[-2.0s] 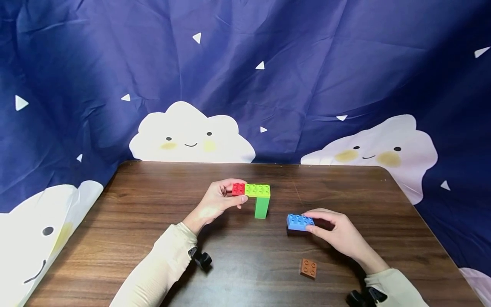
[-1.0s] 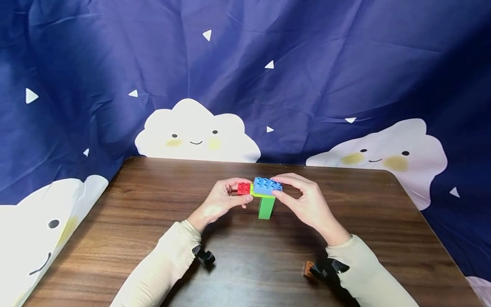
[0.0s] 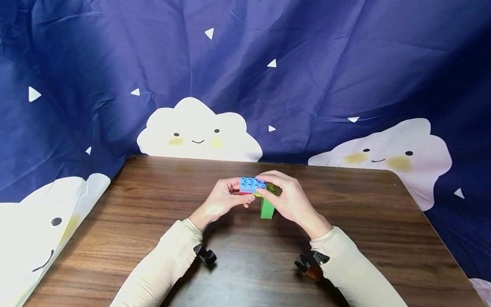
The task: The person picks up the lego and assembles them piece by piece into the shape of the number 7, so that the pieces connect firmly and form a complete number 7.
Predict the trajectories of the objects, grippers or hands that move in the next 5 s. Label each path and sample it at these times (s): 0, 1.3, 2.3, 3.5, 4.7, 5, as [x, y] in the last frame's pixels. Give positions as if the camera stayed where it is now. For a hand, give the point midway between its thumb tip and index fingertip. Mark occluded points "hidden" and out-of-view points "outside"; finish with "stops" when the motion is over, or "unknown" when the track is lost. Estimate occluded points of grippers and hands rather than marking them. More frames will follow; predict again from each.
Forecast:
right hand: [261, 185] [262, 186] [284, 190] [307, 213] [321, 245] [321, 257]

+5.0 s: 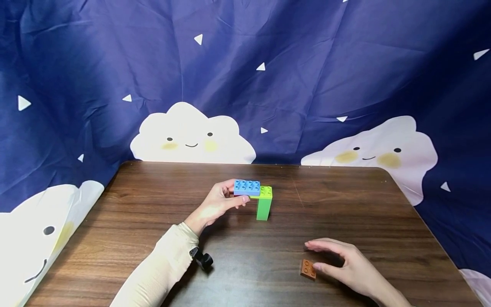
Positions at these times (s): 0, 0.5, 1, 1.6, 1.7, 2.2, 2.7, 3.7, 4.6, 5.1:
orange-brown lego brick: [308, 269] [308, 268] [307, 268] [308, 251] [307, 247] [300, 232] [295, 218] [277, 190] [268, 187] [266, 188]
right hand: [315, 255] [313, 269] [312, 267] [312, 250] [311, 246] [305, 231] [300, 218] [282, 191] [270, 187] [269, 188]

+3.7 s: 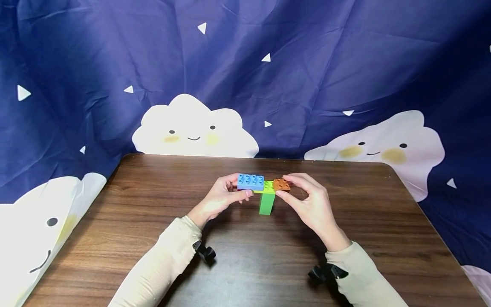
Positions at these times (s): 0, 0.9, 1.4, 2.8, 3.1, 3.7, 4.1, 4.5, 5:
green, lime and red lego assembly: [265, 196] [266, 198] [265, 198] [267, 201] [270, 205] [273, 210] [273, 215] [274, 219] [273, 221]
blue lego brick: [251, 182] [251, 182] [251, 182] [252, 181] [255, 182] [257, 184] [258, 188] [258, 192] [257, 196]
orange-brown lego brick: [282, 185] [272, 181] [270, 182] [271, 181] [274, 182] [276, 185] [277, 188] [275, 193] [274, 196]
left hand: [257, 189] [259, 189] [258, 189] [253, 189] [252, 184] [255, 187] [256, 190] [256, 194] [256, 200]
right hand: [286, 186] [274, 181] [273, 182] [278, 181] [281, 181] [286, 186] [286, 192] [284, 195] [282, 198]

